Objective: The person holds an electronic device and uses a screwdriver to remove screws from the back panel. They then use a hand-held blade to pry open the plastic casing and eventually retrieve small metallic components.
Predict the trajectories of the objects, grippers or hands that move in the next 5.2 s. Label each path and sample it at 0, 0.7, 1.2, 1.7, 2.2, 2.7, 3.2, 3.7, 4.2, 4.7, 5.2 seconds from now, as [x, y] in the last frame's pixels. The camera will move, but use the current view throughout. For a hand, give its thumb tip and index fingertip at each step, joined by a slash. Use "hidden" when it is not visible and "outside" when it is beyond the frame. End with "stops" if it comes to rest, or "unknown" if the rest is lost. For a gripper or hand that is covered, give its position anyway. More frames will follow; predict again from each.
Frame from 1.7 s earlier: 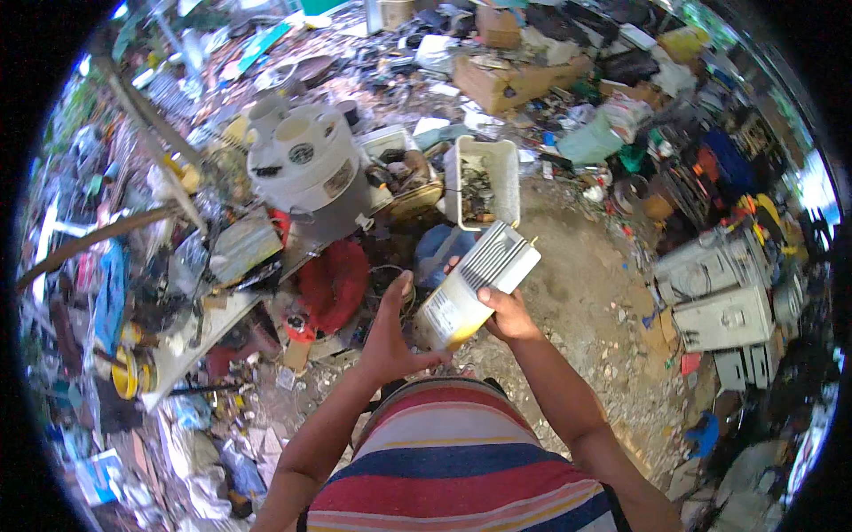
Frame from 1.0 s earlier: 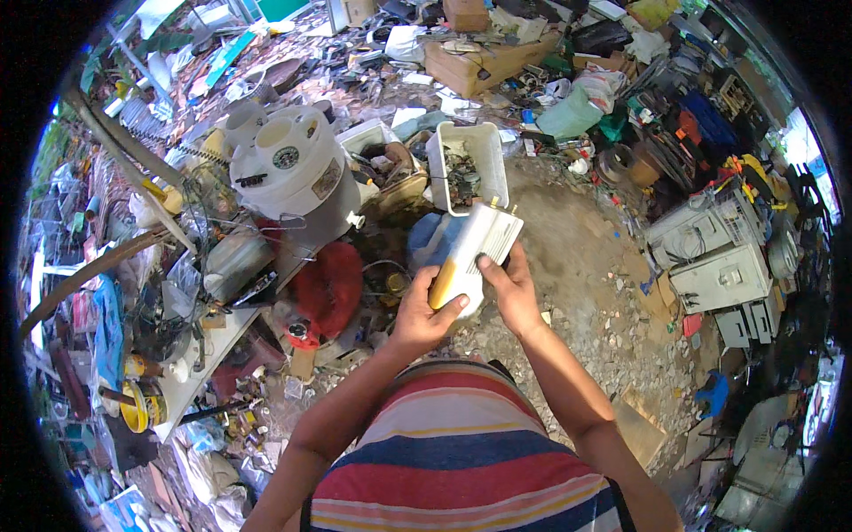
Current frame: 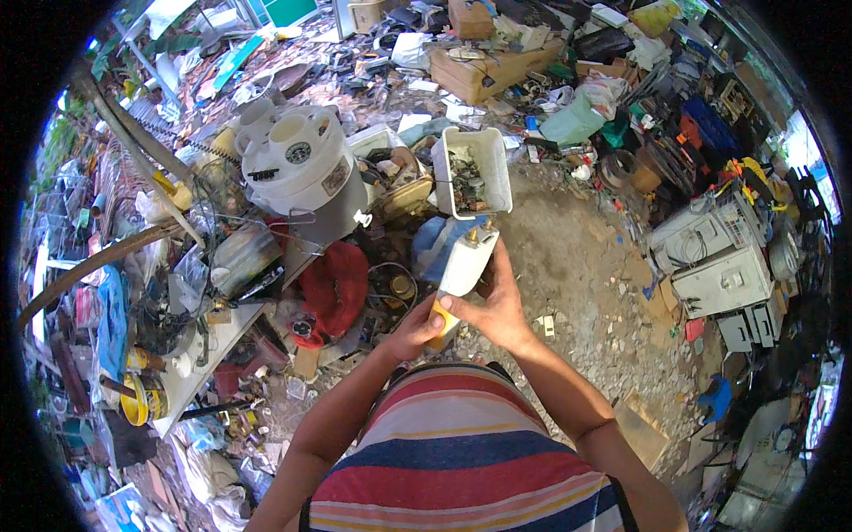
white and yellow electronic device: [461, 279] [442, 287] [439, 286] [433, 271] [422, 265] [410, 259] [417, 266] [411, 271] [423, 273] [454, 267] [532, 256]
left hand: [440, 320]/[457, 294] [402, 295]/[451, 292] [396, 276]/[457, 280] [385, 261]/[462, 263] [375, 257]/[447, 256] [364, 256]/[437, 247] [383, 267]/[435, 253] [380, 276]/[427, 260] [387, 276]/[438, 267] [463, 291]/[464, 265] [533, 290]/[526, 258]
right hand: [445, 301]/[485, 230] [459, 279]/[474, 234] [471, 269]/[477, 230] [463, 270]/[471, 227] [457, 318]/[458, 279] [452, 333]/[444, 312] [458, 323]/[451, 308] [455, 318]/[448, 311] [468, 337]/[462, 323] [484, 335]/[479, 315] [560, 322]/[558, 303]

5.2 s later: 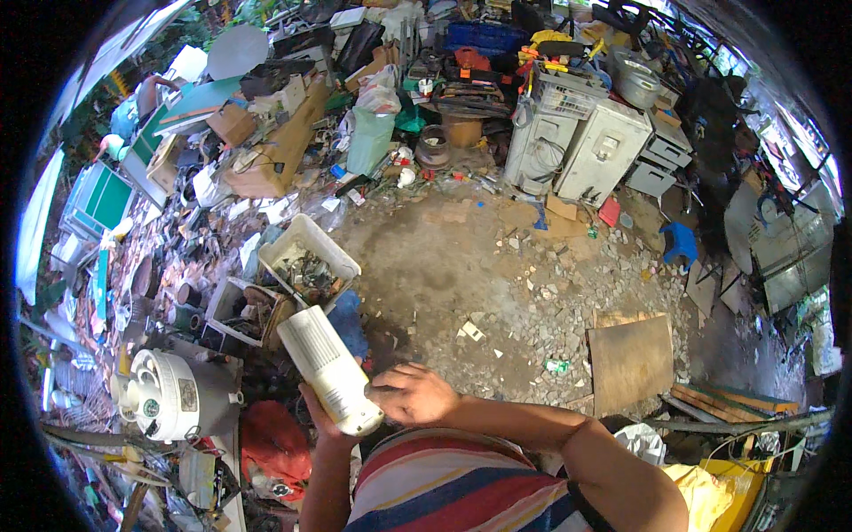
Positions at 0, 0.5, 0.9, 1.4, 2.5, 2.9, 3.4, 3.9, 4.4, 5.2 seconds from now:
white and yellow electronic device: [329, 370] [365, 268] [375, 189] [326, 238] [336, 454] [307, 419] [289, 402] [285, 421] [217, 394] [203, 414]
black and yellow screwdriver: hidden hidden hidden hidden [220, 352] [218, 351] [221, 346] [211, 309] [239, 273] [236, 284]
left hand: [359, 389]/[339, 362] [334, 273]/[378, 260] [355, 193]/[392, 193] [316, 241]/[340, 232] [338, 473]/[333, 442] [307, 436]/[305, 407] [287, 420]/[284, 388] [293, 442]/[282, 415] [231, 413]/[217, 387] [226, 438]/[208, 410]
right hand: [390, 408]/[373, 397] [409, 312]/[398, 296] [408, 217]/[399, 204] [388, 200]/[377, 198] [239, 369]/[221, 350] [232, 351]/[215, 343] [232, 346]/[221, 341] [219, 303]/[216, 306] [245, 239]/[237, 261] [233, 245]/[225, 267]

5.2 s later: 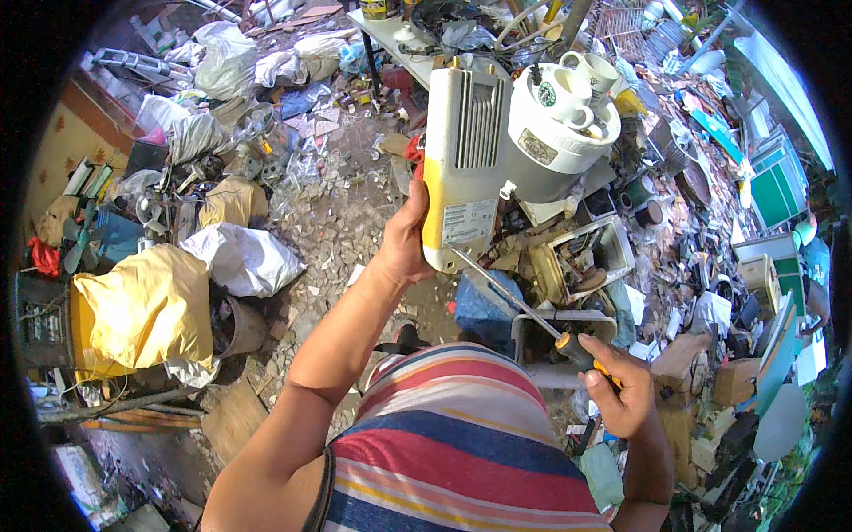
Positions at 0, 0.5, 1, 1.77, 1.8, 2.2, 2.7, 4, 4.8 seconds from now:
white and yellow electronic device: [466, 166] [434, 187] [423, 209] [415, 222] [415, 221] [423, 222] [432, 223] [425, 220] [411, 210]
black and yellow screwdriver: [556, 336] [563, 296] [546, 255] [487, 270] [487, 269] [490, 273] [497, 274] [500, 269] [566, 348]
left hand: [406, 179]/[475, 173] [388, 183]/[460, 183] [368, 206]/[446, 204] [358, 221]/[441, 221] [358, 221]/[441, 222] [365, 224]/[449, 225] [374, 223]/[458, 225] [371, 223]/[452, 221] [356, 212]/[436, 214]
right hand: [591, 375]/[585, 340] [595, 346]/[599, 300] [537, 281]/[533, 246] [443, 279]/[458, 237] [443, 280]/[457, 237] [453, 283]/[461, 237] [458, 283]/[466, 238] [479, 283]/[491, 250] [563, 367]/[569, 325]

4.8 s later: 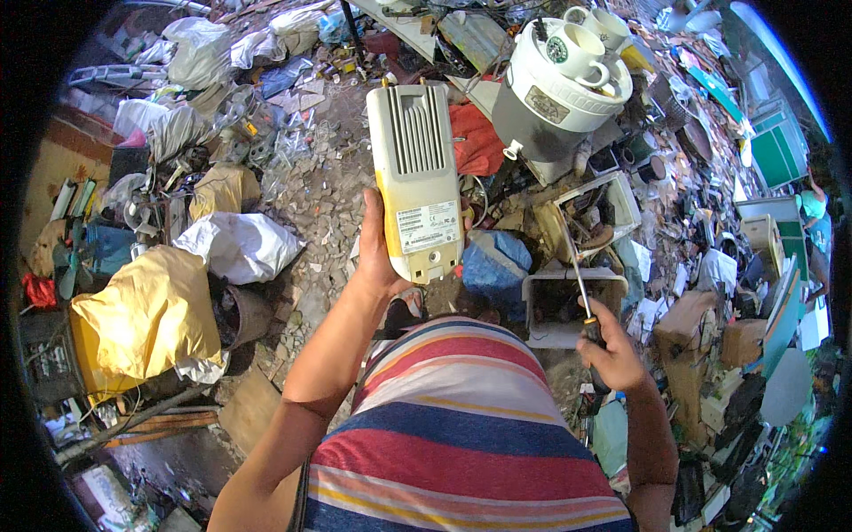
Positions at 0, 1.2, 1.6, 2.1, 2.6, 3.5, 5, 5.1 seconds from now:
white and yellow electronic device: [415, 182] [405, 178] [406, 180] [411, 193] [422, 206] [422, 195] [413, 197] [415, 198]
black and yellow screwdriver: [588, 317] [557, 312] [558, 310] [560, 323] [558, 289] [553, 254] [535, 247] [539, 244]
left hand: [355, 190]/[442, 183] [350, 191]/[428, 179] [350, 195]/[428, 181] [362, 221]/[433, 199] [376, 212]/[449, 205] [372, 196]/[451, 194] [366, 200]/[440, 194] [366, 199]/[440, 194]
right hand: [586, 336]/[590, 292] [589, 347]/[580, 311] [591, 343]/[583, 305] [597, 348]/[576, 329] [609, 340]/[590, 294] [634, 313]/[620, 257] [628, 291]/[616, 185] [633, 289]/[618, 178]

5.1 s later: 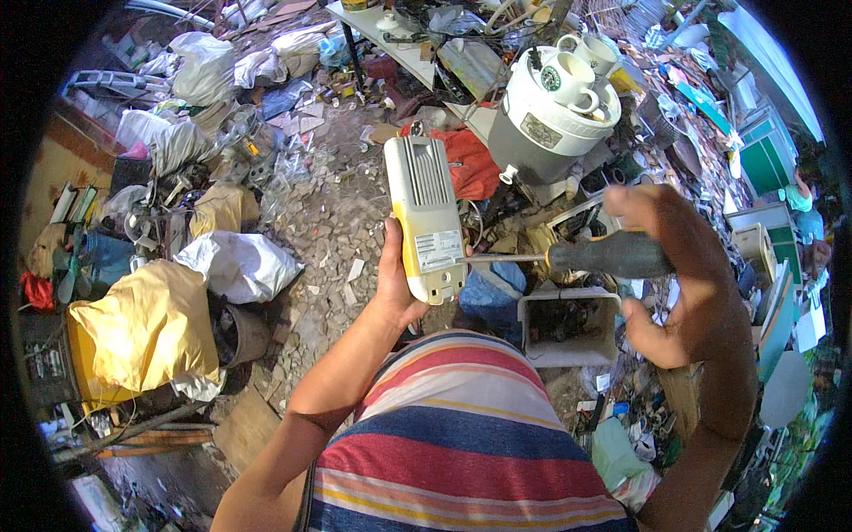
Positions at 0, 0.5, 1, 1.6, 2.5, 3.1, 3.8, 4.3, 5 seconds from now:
white and yellow electronic device: [425, 219] [421, 220] [421, 225] [428, 223] [396, 247] [354, 339] [313, 490] outside [389, 530]
black and yellow screwdriver: [546, 259] [546, 262] [553, 272] [565, 259] [505, 266] [422, 311] [339, 477] [369, 512] outside
left hand: [380, 219]/[448, 216] [375, 219]/[445, 216] [376, 221]/[445, 218] [379, 220]/[455, 223] [366, 242]/[420, 249] [386, 355]/[384, 330] [330, 499]/[328, 475] outside/[322, 528] outside/[393, 525]
right hand: [629, 297]/[614, 200] [627, 281]/[616, 199] [614, 303]/[610, 261] [540, 296]/[539, 275] [482, 283]/[488, 269] [440, 323]/[420, 301] [359, 441]/[342, 416] [354, 365]/[351, 350] [225, 479]/[220, 468]

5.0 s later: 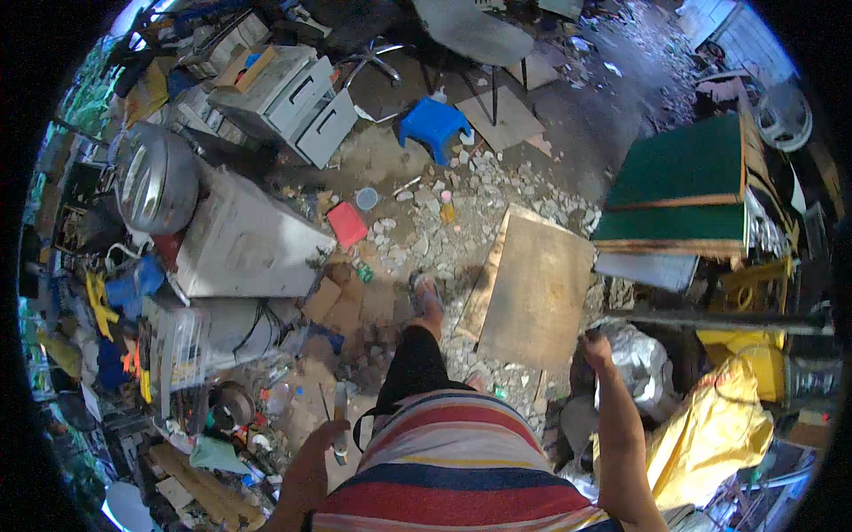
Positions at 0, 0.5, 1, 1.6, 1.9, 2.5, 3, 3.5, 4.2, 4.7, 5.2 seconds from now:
white and yellow electronic device: [341, 420] [321, 240] [365, 258] [423, 282] [441, 302] [519, 344] [540, 386] [574, 470] outside [470, 517] [467, 529]
black and yellow screwdriver: [326, 410] [306, 242] [351, 263] [413, 291] [437, 315] hidden hidden hidden hidden [457, 514] [451, 525]
blue plastic stool: [433, 128] [433, 128] [433, 128] [427, 128] [431, 118] [369, 141] [319, 318] [335, 472] [449, 499] [438, 504] [442, 507]
left hand: [341, 428]/[343, 429] [329, 262]/[327, 268] [359, 257]/[352, 266] [445, 277]/[438, 294] [470, 289]/[465, 303] [525, 334]/[519, 332] [535, 371]/[542, 369] [568, 461]/[571, 454] outside/[489, 529] [465, 517]/[464, 513] [462, 530]/[459, 525]
right hand: [567, 336]/[576, 332] [245, 137]/[192, 114] [372, 27]/[338, 25] [443, 127]/[446, 137] [440, 114]/[448, 114] [389, 132]/[354, 126] [324, 294]/[284, 309] [323, 440]/[303, 456] [406, 490]/[395, 499] [415, 493]/[410, 497] [403, 510]/[400, 509]

